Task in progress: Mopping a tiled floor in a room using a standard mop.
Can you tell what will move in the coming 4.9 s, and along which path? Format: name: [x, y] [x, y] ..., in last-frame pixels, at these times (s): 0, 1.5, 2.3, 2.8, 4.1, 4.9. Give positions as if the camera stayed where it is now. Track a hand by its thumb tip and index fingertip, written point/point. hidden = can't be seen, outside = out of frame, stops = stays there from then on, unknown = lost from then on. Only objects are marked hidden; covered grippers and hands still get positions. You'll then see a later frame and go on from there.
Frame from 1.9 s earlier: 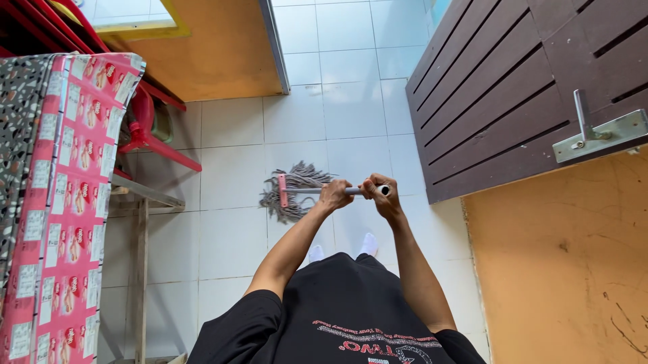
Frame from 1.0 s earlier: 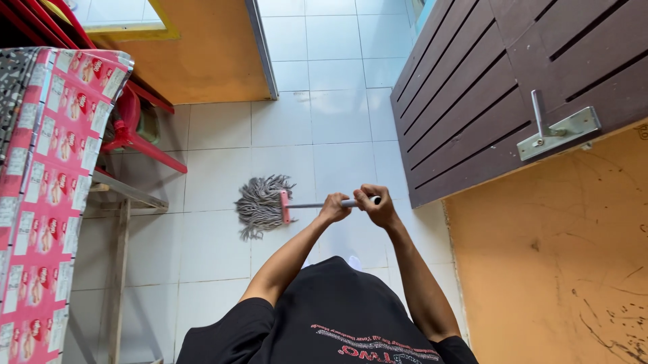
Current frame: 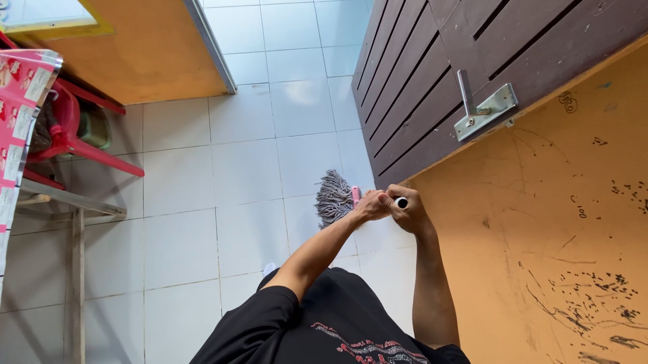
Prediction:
string mop with pink clamp and grey handle: [346, 198] [189, 246] [329, 232] [353, 223] [194, 260] [310, 272]
left hand: [392, 208]/[385, 206] [271, 232]/[272, 234] [377, 224]/[378, 220] [390, 228]/[385, 227] [275, 245]/[274, 246] [365, 259]/[364, 254]
right hand: [380, 195]/[391, 205] [271, 229]/[283, 242] [362, 223]/[374, 233] [369, 232]/[374, 237] [275, 246]/[288, 257] [353, 269]/[368, 283]

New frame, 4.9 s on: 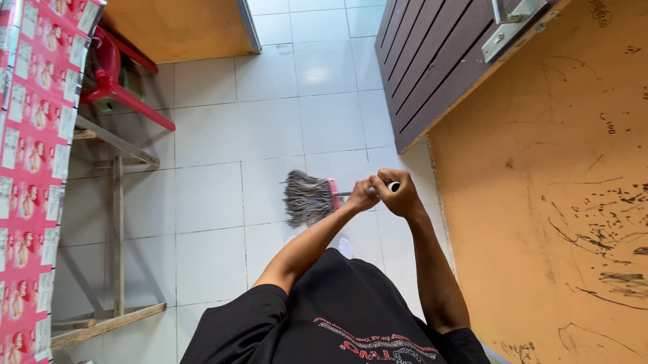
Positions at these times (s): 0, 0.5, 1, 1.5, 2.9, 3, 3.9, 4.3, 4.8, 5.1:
string mop with pink clamp and grey handle: [327, 195] [374, 191] [324, 200] [243, 215] [349, 239] [368, 235] [314, 243] [228, 262] [207, 273] [249, 284]
left hand: [381, 192]/[380, 189] [413, 199]/[409, 200] [372, 204]/[370, 203] [308, 206]/[310, 206] [397, 233]/[398, 226] [408, 234]/[408, 227] [364, 242]/[363, 241] [300, 249]/[302, 247] [288, 255]/[288, 257] [321, 266]/[321, 268]
right hand: [372, 177]/[386, 190] [396, 189]/[405, 202] [368, 195]/[376, 206] [309, 198]/[319, 209] [385, 239]/[398, 249] [385, 241]/[397, 249] [360, 250]/[371, 258] [302, 253]/[313, 264] [289, 263]/[302, 276] [315, 285]/[328, 298]

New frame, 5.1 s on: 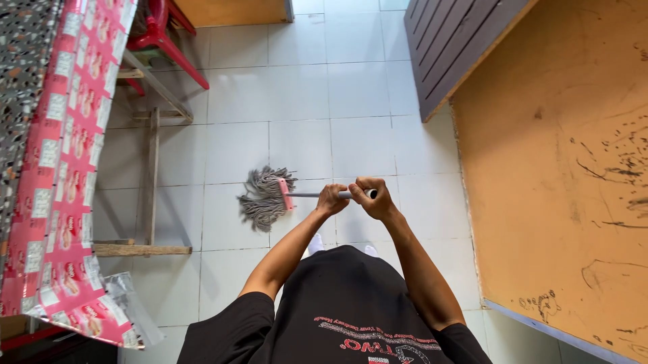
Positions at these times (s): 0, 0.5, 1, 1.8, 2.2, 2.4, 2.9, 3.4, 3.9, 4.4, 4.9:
string mop with pink clamp and grey handle: [282, 194] [391, 200] [408, 196] [260, 224] [238, 224] [245, 235] [318, 264] [415, 265] [427, 271] [321, 297] [234, 304]
left hand: [348, 193]/[348, 196] [427, 206]/[423, 203] [441, 211]/[436, 209] [324, 212]/[320, 217] [309, 217]/[305, 223] [317, 222]/[314, 228] [382, 247]/[385, 250] [455, 268]/[454, 261] [456, 287]/[453, 280] [374, 297]/[375, 295] [309, 293]/[311, 291]
right hand: [350, 185]/[362, 198] [418, 198]/[434, 208] [443, 205]/[454, 212] [328, 209]/[337, 219] [310, 220]/[321, 230] [318, 225]/[329, 236] [399, 258]/[411, 272] [455, 276]/[466, 289] [453, 306]/[454, 308] [387, 327]/[394, 333] [320, 315]/[330, 327]

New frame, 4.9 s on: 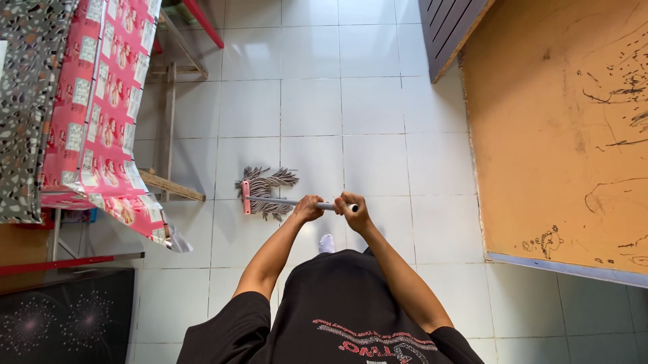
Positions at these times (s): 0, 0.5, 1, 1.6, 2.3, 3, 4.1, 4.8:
string mop with pink clamp and grey handle: [255, 198] [295, 212] [399, 223] [452, 221] [329, 247] [268, 266] [456, 284] [394, 288]
left hand: [322, 205]/[324, 204] [368, 210]/[369, 213] [458, 231]/[459, 234] [481, 237]/[479, 235] [388, 242]/[386, 244] [340, 255]/[337, 260] [487, 285]/[489, 277] [435, 290]/[437, 290]
right hand: [336, 197]/[344, 210] [395, 195]/[403, 212] [496, 218]/[500, 239] [482, 228]/[490, 238] [408, 241]/[415, 253] [358, 253]/[370, 266] [493, 298]/[509, 309] [450, 313]/[455, 318]

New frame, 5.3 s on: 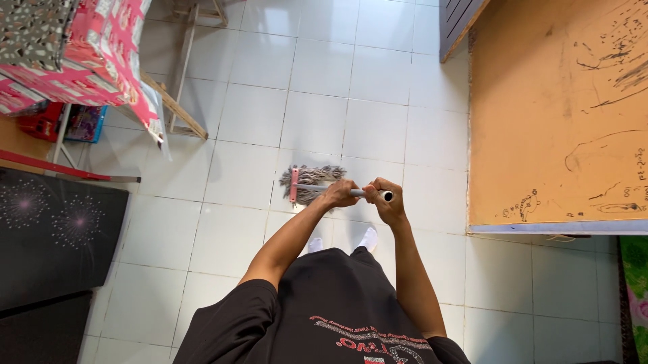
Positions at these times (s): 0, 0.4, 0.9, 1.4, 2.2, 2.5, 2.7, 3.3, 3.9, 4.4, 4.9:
string mop with pink clamp and grey handle: [301, 186] [272, 190] [304, 209] [402, 229] [353, 231] [296, 226] [263, 220] [282, 223] [399, 221] [409, 206] [343, 180]
left hand: [357, 197]/[357, 198] [333, 205]/[334, 206] [376, 219]/[371, 225] [448, 242]/[447, 240] [403, 244]/[403, 247] [353, 232]/[355, 234] [326, 230]/[327, 231] [361, 224]/[354, 230] [442, 236]/[437, 234] [436, 226]/[431, 223] [382, 204]/[381, 206]
right hand: [367, 185]/[374, 197] [347, 198]/[355, 212] [397, 218]/[404, 234] [463, 236]/[472, 253] [419, 245]/[424, 256] [366, 230]/[371, 242] [339, 227]/[344, 239] [373, 222]/[379, 236] [442, 229]/[455, 243] [434, 211]/[439, 222] [387, 194]/[391, 203]

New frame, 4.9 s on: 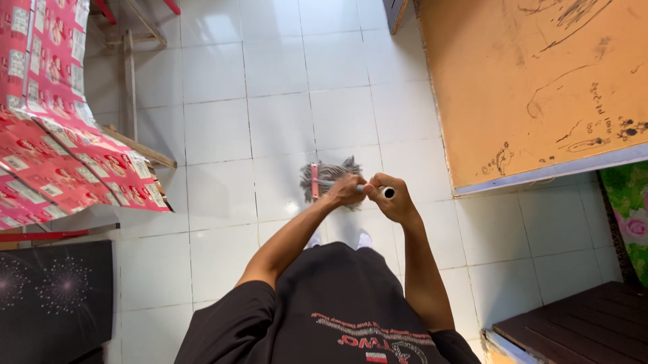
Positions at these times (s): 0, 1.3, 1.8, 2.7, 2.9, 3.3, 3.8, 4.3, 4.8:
string mop with pink clamp and grey handle: [320, 181] [324, 180] [401, 158] [309, 147] [272, 145] [246, 143] [309, 129] [405, 94] [384, 92]
left hand: [365, 193]/[365, 196] [388, 175]/[386, 179] [431, 172]/[430, 170] [358, 159]/[360, 160] [332, 157]/[334, 157] [319, 149]/[315, 154] [375, 129]/[378, 133] [443, 111]/[441, 110] [418, 114]/[415, 114]
right hand: [364, 187]/[370, 194] [405, 160]/[414, 174] [420, 158]/[428, 164] [366, 140]/[374, 152] [345, 138]/[352, 150] [325, 136]/[332, 149] [389, 91]/[399, 109] [427, 71]/[429, 79] [424, 75]/[431, 89]

